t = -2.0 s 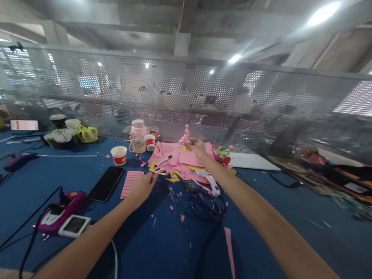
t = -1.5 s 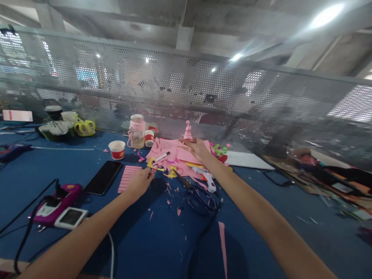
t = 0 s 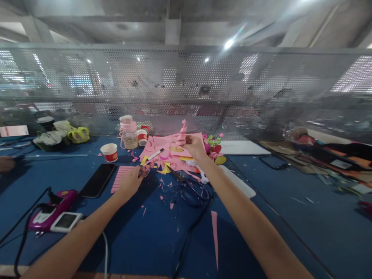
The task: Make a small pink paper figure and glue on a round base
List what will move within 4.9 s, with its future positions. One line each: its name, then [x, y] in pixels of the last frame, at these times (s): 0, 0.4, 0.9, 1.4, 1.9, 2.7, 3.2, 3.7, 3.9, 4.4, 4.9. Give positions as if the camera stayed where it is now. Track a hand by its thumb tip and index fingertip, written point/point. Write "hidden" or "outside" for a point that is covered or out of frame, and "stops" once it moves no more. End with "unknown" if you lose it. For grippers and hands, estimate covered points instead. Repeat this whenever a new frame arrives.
pink paper figure with yellow round base: [182, 136] [174, 139] [152, 154] [147, 154] [155, 160] [157, 166] [166, 165] [161, 166] [162, 165] [150, 159] [140, 161]
left hand: [144, 172]/[142, 172] [146, 174]/[139, 164] [158, 173]/[153, 161] [154, 172]/[149, 162] [156, 179]/[151, 161] [161, 185]/[153, 163] [165, 192]/[159, 163] [164, 184]/[158, 165] [164, 185]/[159, 169] [155, 171]/[149, 162] [145, 171]/[141, 155]
right hand: [176, 144]/[179, 139] [171, 149]/[174, 141] [150, 162]/[156, 155] [159, 169]/[161, 158] [162, 147]/[161, 144] [162, 147]/[161, 148] [166, 147]/[168, 149] [164, 147]/[166, 148] [165, 146]/[167, 147] [177, 133]/[167, 145] [167, 146]/[163, 159]

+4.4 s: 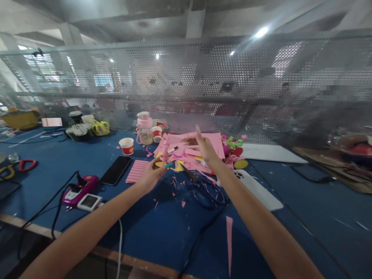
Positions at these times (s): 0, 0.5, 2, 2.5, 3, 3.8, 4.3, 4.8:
pink paper figure with yellow round base: [164, 153] [154, 155] [163, 154] [171, 154] [207, 132] hidden hidden hidden
small pink paper sheet: [213, 143] [213, 143] [213, 143] [213, 143] [213, 143] [199, 137] [195, 136] [197, 132]
left hand: [168, 166]/[163, 157] [159, 165]/[156, 150] [165, 170]/[157, 148] [166, 169]/[162, 150] [168, 175]/[167, 157] [161, 174]/[153, 162] stops
right hand: [195, 129]/[182, 141] [182, 142]/[177, 154] [160, 164]/[163, 159] [164, 156]/[167, 155] [207, 135]/[207, 137] [190, 154]/[188, 149] [196, 137]/[198, 139] [205, 123]/[201, 122]

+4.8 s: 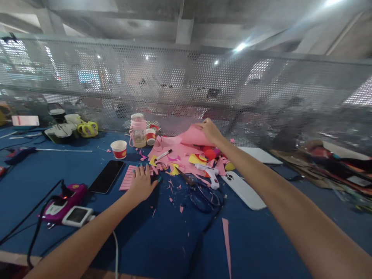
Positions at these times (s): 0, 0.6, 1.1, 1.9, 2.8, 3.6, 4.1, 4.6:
small pink paper sheet: [195, 136] [195, 136] [191, 146] [204, 130] [188, 150] [198, 135] [206, 125] [169, 191]
pink paper sheet: [189, 140] [189, 140] [188, 138] [185, 135] hidden hidden [191, 153] [191, 153]
left hand: [155, 179]/[147, 166] [153, 178]/[142, 165] [152, 178]/[140, 164] [152, 178]/[142, 166] [152, 177]/[143, 166] [152, 179]/[142, 167] [149, 169]/[140, 158] [165, 187]/[166, 173]
right hand: [199, 127]/[195, 126] [197, 128]/[191, 124] [195, 146]/[189, 142] [216, 124]/[214, 123] [177, 156]/[174, 154] unknown

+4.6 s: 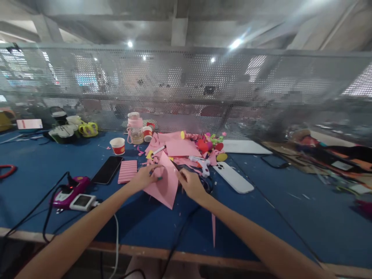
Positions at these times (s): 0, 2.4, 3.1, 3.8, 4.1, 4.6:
small pink paper sheet: [163, 181] [157, 187] stops
red and white paper cup: [118, 146] [119, 144] [146, 157] [138, 150] [157, 168] [156, 171]
white marker pen: [159, 150] [159, 150] [159, 150] [159, 150] [159, 150] [167, 157]
white hot glue gun: [201, 164] [249, 168] [253, 175] stops
dark blue scissors: [201, 179] [201, 179] [186, 178] [197, 166] [189, 163] [192, 164]
left hand: [160, 178]/[161, 166] [126, 146]/[113, 135] [153, 162]/[144, 144] [135, 145]/[138, 146] [162, 175]/[155, 154] [159, 178]/[157, 155]
right hand: [175, 171]/[177, 178] [242, 167]/[259, 157] [180, 189]/[181, 168] [193, 174]/[193, 163] [186, 164]/[184, 159] [152, 150]/[152, 147]

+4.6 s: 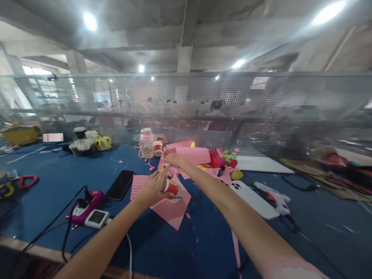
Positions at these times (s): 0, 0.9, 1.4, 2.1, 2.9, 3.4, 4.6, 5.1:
small pink paper sheet: [173, 208] [173, 208] [173, 208] [173, 208] [175, 208] [182, 206] [187, 186] [207, 170]
red and white paper cup: [170, 187] [183, 191] [183, 191] [179, 182] [196, 200] [190, 191] [168, 170] [173, 176]
white marker pen: [181, 171] [212, 197] [265, 188] [204, 192] [203, 194] [203, 195] [203, 205] [233, 187]
dark blue scissors: [207, 181] [217, 186] stops
black marker cap: hidden [191, 198] [154, 188] [163, 173] [177, 178] [173, 179] [151, 170] [159, 174]
left hand: [172, 195]/[171, 170] [193, 206]/[193, 197] [159, 198]/[158, 201] [175, 185]/[171, 174] [190, 202]/[181, 180] [190, 198]/[176, 180] [169, 172]/[153, 168] [177, 183]/[163, 173]
right hand: [163, 163]/[163, 160] [214, 191]/[206, 188] [258, 179]/[245, 176] [193, 192]/[199, 189] [188, 212]/[182, 193] [192, 202]/[190, 190] [193, 203]/[197, 202] [219, 176]/[228, 183]

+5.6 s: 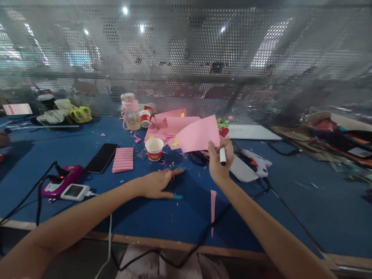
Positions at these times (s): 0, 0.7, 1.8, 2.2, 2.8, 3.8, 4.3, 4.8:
small pink paper sheet: [199, 135] [198, 134] [170, 163] [167, 173] stops
red and white paper cup: [154, 149] [154, 149] [148, 139] [180, 163] stops
white marker pen: [223, 155] [220, 154] [190, 174] [195, 169] [203, 162] [214, 179] [196, 182] [192, 186]
black marker cap: hidden hidden [133, 139] [166, 153] [165, 150] [171, 148] stops
left hand: [175, 197]/[178, 178] [177, 183]/[179, 165] [154, 145]/[136, 138] [182, 171]/[170, 151] [182, 166]/[169, 149] [183, 171]/[171, 151] stops
right hand: [209, 143]/[217, 150] [209, 141]/[217, 150] [180, 189]/[179, 171] unknown

